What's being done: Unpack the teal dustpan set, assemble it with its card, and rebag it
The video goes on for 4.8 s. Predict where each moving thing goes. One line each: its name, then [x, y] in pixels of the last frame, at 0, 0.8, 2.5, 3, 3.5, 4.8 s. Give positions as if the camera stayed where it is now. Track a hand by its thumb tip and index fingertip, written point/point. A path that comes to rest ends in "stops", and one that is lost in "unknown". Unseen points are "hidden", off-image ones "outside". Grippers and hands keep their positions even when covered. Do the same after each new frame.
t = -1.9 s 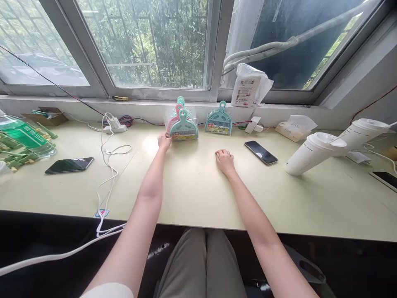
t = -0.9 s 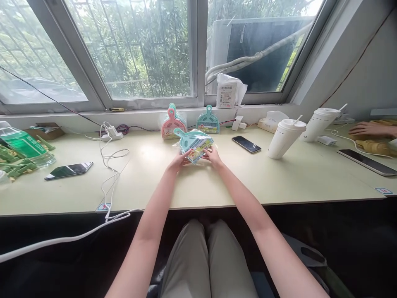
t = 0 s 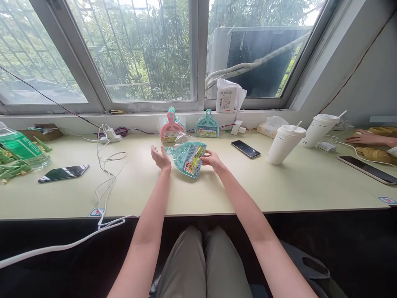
teal dustpan: [186, 157] [202, 150] [188, 154] [194, 154] [201, 151] [190, 161]
small teal brush: [188, 158] [202, 151] [188, 155] [195, 157] [200, 155] [223, 165]
colorful label card: [194, 161] [206, 154] [220, 148] [247, 149] stops
clear plastic bag: [176, 150] [145, 160] stops
left hand: [161, 146]/[156, 144] [171, 149]/[165, 143] [177, 151]/[180, 151] [185, 150]/[188, 152] unknown
right hand: [200, 158]/[200, 151] [211, 155]/[213, 150] [225, 146]/[224, 148] [215, 145]/[211, 143] [208, 144]/[204, 151] [221, 151]/[221, 152]

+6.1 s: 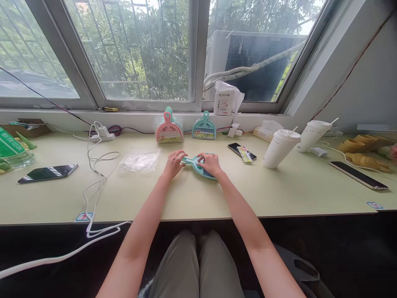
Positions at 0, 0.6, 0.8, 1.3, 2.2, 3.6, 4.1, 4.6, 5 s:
teal dustpan: [203, 168] [202, 167] [203, 167] [193, 156] [181, 154] [191, 149] [189, 150] [191, 150] [196, 148]
small teal brush: [203, 167] [202, 166] [203, 168] [193, 159] [183, 156] [193, 150] [190, 150] [192, 151] [197, 149]
colorful label card: [244, 154] [244, 154] [244, 154] [244, 154] [210, 165] [193, 155] [193, 156] [195, 154] [199, 153]
clear plastic bag: [140, 161] [140, 161] [140, 161] [140, 161] [140, 161] [140, 161] [140, 161] [140, 161] [152, 160]
left hand: [185, 162]/[189, 156] [185, 165]/[190, 166] [190, 158]/[189, 148] [189, 156]/[189, 153] [177, 154]/[176, 151] [187, 157]/[186, 148] [186, 158]/[186, 149] [174, 148]/[180, 147] [165, 162]/[171, 162]
right hand: [199, 163]/[197, 158] [200, 164]/[197, 162] [198, 161]/[199, 157] [226, 157]/[229, 152] [207, 162]/[205, 154] [197, 152]/[212, 143] [196, 155]/[196, 152] [199, 154]/[198, 153] [203, 152]/[203, 151]

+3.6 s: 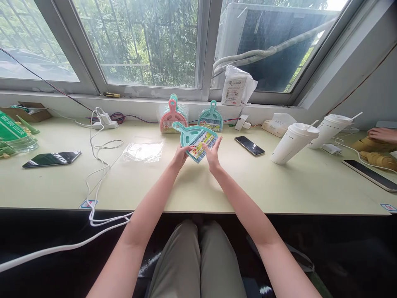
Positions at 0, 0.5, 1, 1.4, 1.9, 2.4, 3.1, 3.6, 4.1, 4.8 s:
teal dustpan: [197, 141] [195, 141] [197, 141] [202, 140] [201, 149] [200, 149] [202, 138] [204, 137] [202, 136] [207, 132]
small teal brush: [198, 142] [196, 142] [198, 142] [203, 141] [202, 149] [201, 149] [203, 139] [205, 138] [202, 137] [208, 133]
colorful label card: [202, 147] [201, 148] [203, 146] [208, 144] [209, 150] [208, 149] [208, 142] [210, 142] [209, 141] [212, 139]
clear plastic bag: [143, 151] [143, 151] [143, 151] [155, 150] [168, 147] [172, 141] [184, 123] [189, 128] [189, 123] [197, 124]
left hand: [192, 148]/[192, 139] [191, 150]/[191, 140] [179, 139]/[185, 138] [169, 153]/[175, 152] [175, 152]/[176, 152] [170, 144]/[170, 145] [176, 133]/[166, 129] [195, 142]/[197, 141] [190, 139]/[195, 139] [205, 149]/[204, 142]
right hand: [204, 143]/[220, 135] [202, 147]/[202, 144] [205, 146]/[204, 145] [210, 144]/[209, 143] [210, 150]/[209, 148] [210, 150]/[208, 148] [208, 143]/[209, 142] [208, 143]/[210, 144] [207, 141]/[208, 141] [212, 141]/[217, 136]

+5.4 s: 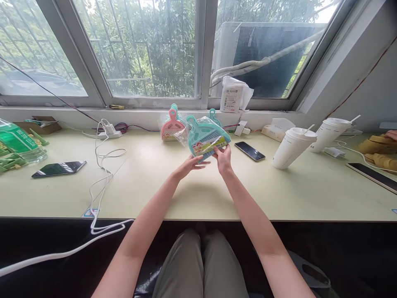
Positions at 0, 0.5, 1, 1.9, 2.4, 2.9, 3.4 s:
teal dustpan: [207, 137] [203, 139] [190, 149] [202, 142] [204, 144] [205, 139] [201, 141]
small teal brush: [208, 138] [203, 141] [191, 150] [203, 144] [204, 145] [206, 141] [202, 143]
colorful label card: [210, 146] [207, 148] [196, 154] [205, 152] [207, 152] [209, 149] [205, 150]
clear plastic bag: [198, 133] [200, 133] [187, 144] [203, 142] [204, 142] [205, 142] [201, 142]
left hand: [204, 158]/[207, 150] [204, 156]/[204, 147] [182, 143]/[195, 143] [200, 154]/[200, 149] [199, 155]/[199, 149] [200, 157]/[200, 147] [194, 155]/[195, 147]
right hand: [213, 145]/[220, 141] [210, 147]/[212, 143] [201, 153]/[202, 149] [210, 150]/[211, 148] [212, 148]/[212, 146] [213, 147]/[213, 146] [214, 146]/[212, 151]

